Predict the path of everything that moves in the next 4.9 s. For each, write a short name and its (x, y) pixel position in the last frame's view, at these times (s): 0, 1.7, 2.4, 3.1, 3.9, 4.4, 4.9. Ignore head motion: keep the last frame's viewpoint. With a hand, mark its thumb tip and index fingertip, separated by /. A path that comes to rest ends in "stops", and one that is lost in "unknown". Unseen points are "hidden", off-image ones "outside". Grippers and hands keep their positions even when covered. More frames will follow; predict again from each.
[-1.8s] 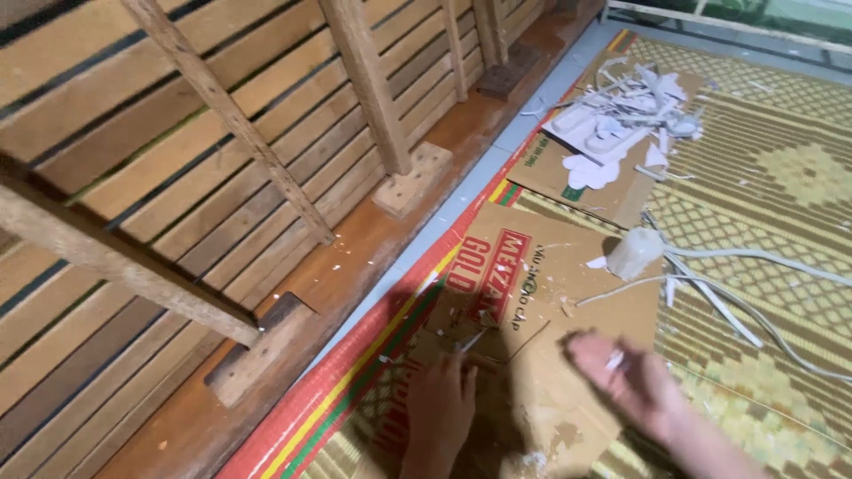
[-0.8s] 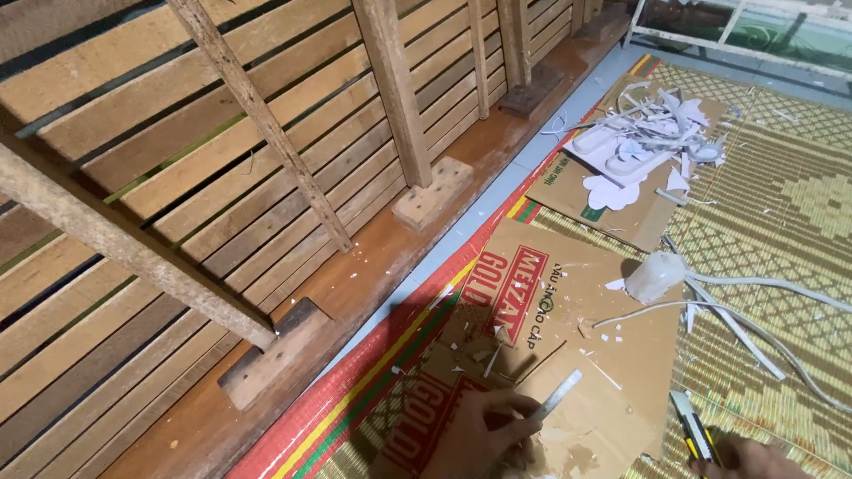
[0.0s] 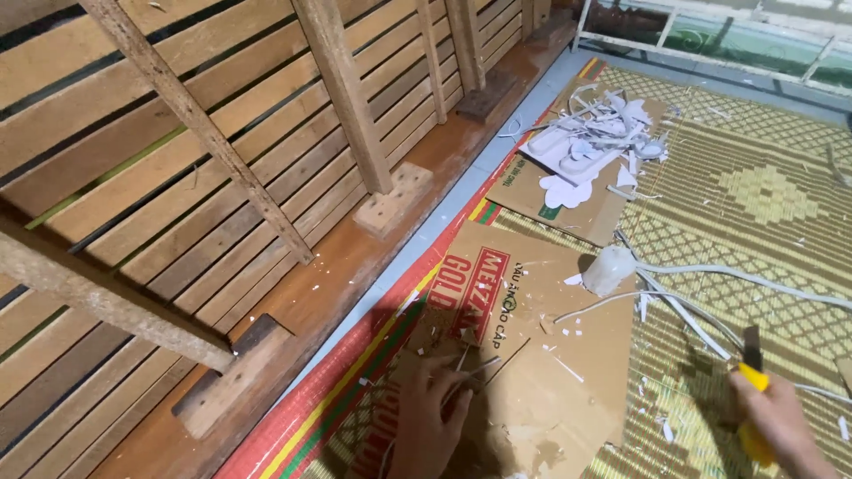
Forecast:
yellow and black utility knife: (754, 386) (715, 355) (513, 449) (628, 381) (628, 455) (667, 467) (726, 446)
long grey electrical cable: (719, 327) (590, 314) (533, 406) (514, 423) (552, 426) (567, 457) (526, 438)
left hand: (470, 400)/(469, 382) (452, 400)/(459, 377) (470, 402)/(475, 385) (438, 372)/(440, 376) outside/(554, 455) (457, 389)/(395, 329) (236, 376)/(218, 355)
right hand: (742, 377)/(746, 387) (693, 357)/(680, 338) (494, 455)/(489, 438) (627, 388)/(622, 367) (593, 460)/(568, 439) (615, 456)/(600, 447) (668, 418)/(668, 414)

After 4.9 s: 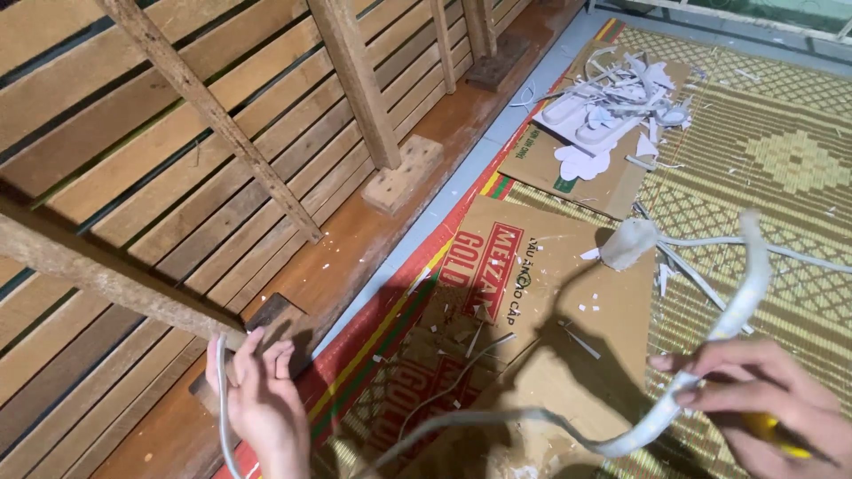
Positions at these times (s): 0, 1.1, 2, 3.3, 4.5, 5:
yellow and black utility knife: (769, 430) (584, 469) (606, 415) (610, 411) (651, 469) (658, 470)
long grey electrical cable: (559, 423) (512, 470) (559, 450) (552, 445) (587, 362) (593, 347)
left hand: (252, 355)/(233, 334) (521, 414)/(535, 397) (492, 372)/(495, 359) (471, 359)/(472, 350) (550, 478)/(538, 453) (544, 456)/(523, 425)
right hand: (702, 399)/(703, 395) outside (563, 427)/(548, 424) (576, 428)/(574, 422) (583, 468)/(571, 447) (584, 466)/(590, 438)

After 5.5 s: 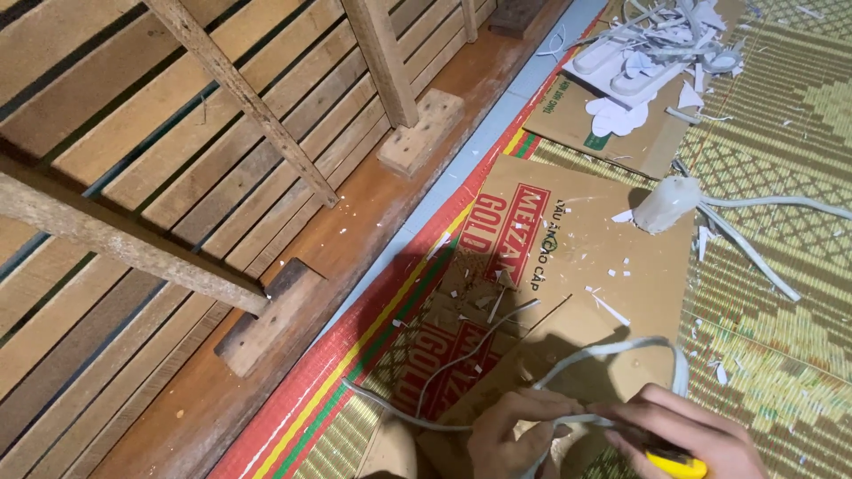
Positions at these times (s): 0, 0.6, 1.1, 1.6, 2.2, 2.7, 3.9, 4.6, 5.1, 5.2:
yellow and black utility knife: (671, 459) (686, 426) (669, 429) (695, 432) (685, 447) (693, 448) (680, 454) (705, 447) (678, 474) (673, 477)
long grey electrical cable: (636, 343) (646, 337) (643, 322) (652, 324) (644, 314) (653, 324) (649, 328) (656, 325) (652, 335) (650, 341)
left hand: (558, 425)/(559, 415) (548, 392)/(586, 397) (563, 387)/(586, 427) (552, 391)/(577, 393) (576, 412)/(587, 410) (562, 408)/(544, 357) (527, 373)/(513, 357) (595, 453)/(588, 380) (571, 420)/(570, 411) (573, 417)/(572, 403)
right hand: (621, 446)/(603, 423) (629, 426)/(625, 412) (619, 431)/(614, 420) (636, 426)/(624, 405) (620, 455)/(619, 455) (631, 458)/(634, 459) (630, 454)/(621, 448) (668, 441)/(644, 411) (640, 449)/(620, 439) (638, 441)/(623, 436)

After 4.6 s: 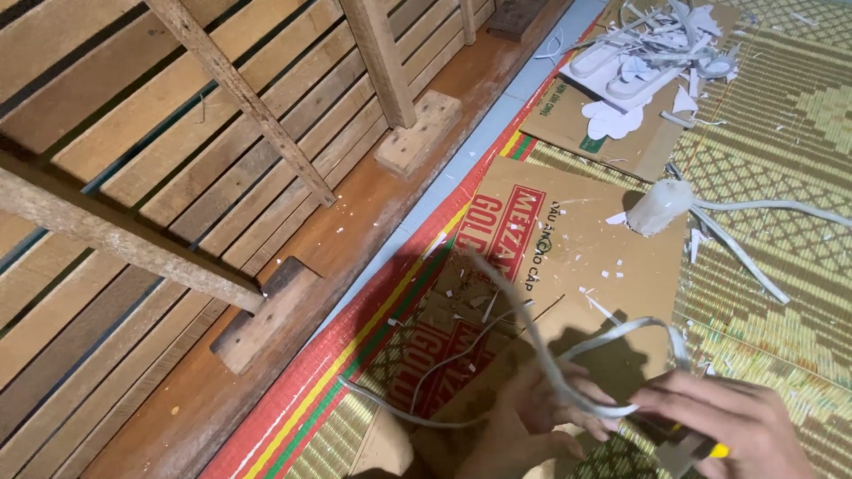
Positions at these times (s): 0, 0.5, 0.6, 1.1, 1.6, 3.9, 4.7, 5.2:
yellow and black utility knife: (695, 443) (668, 469) (663, 472) (691, 457) (721, 458) hidden (700, 407) (675, 426)
long grey electrical cable: (648, 322) (644, 332) (643, 338) (644, 317) (638, 296) (637, 304) (644, 315) (634, 304)
left hand: (588, 448)/(581, 377) (564, 415)/(563, 407) (566, 413)/(565, 399) (556, 433)/(550, 399) (556, 401)/(550, 400) (595, 442)/(579, 452) (614, 473)/(611, 472) (596, 451)/(578, 462)
right hand: (659, 437)/(636, 407) (631, 444)/(612, 434) (630, 436)/(615, 431) (659, 433)/(634, 401) (686, 454)/(670, 449) unknown

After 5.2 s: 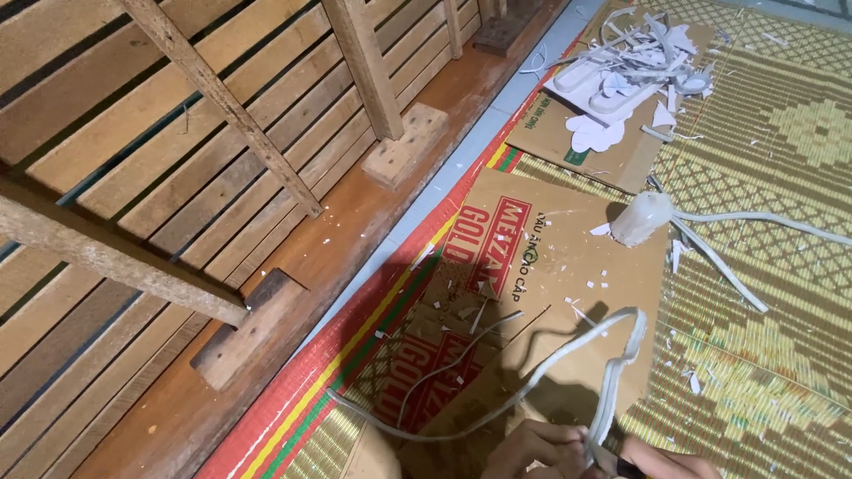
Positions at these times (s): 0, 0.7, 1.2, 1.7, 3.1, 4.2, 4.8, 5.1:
yellow and black utility knife: (662, 435) (627, 464) (625, 459) hidden (687, 389) (648, 467) (645, 463) (638, 474)
long grey electrical cable: (620, 314) (619, 311) (618, 305) (647, 332) (636, 324) (647, 324) (644, 316) (645, 316)
left hand: (584, 461)/(567, 472) (590, 469)/(577, 473) (596, 464)/(587, 469) outside outside (598, 470)/(575, 462) (600, 468)/(574, 463) (603, 468)/(579, 469)

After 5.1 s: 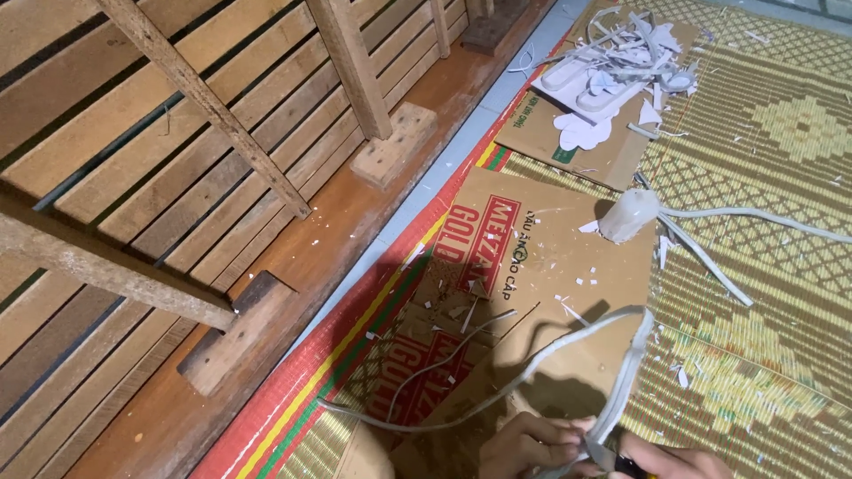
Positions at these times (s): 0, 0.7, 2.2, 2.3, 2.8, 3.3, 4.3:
yellow and black utility knife: (626, 467) (649, 469) (709, 417) (715, 423) (717, 419) (694, 407) (762, 442)
long grey electrical cable: (628, 311) (633, 326) (644, 310) (643, 309) (640, 304) (634, 301) (633, 340)
left hand: (590, 462)/(567, 464) (573, 452)/(566, 435) (547, 440)/(565, 453) (530, 438)/(557, 436) (547, 450)/(568, 454) (536, 441)/(560, 458) (548, 454)/(554, 455)
right hand: (597, 460)/(597, 438) (605, 464)/(602, 436) (661, 417)/(658, 396) (667, 417)/(662, 402) (667, 416)/(658, 400) (651, 406)/(638, 394) (720, 476)/outside

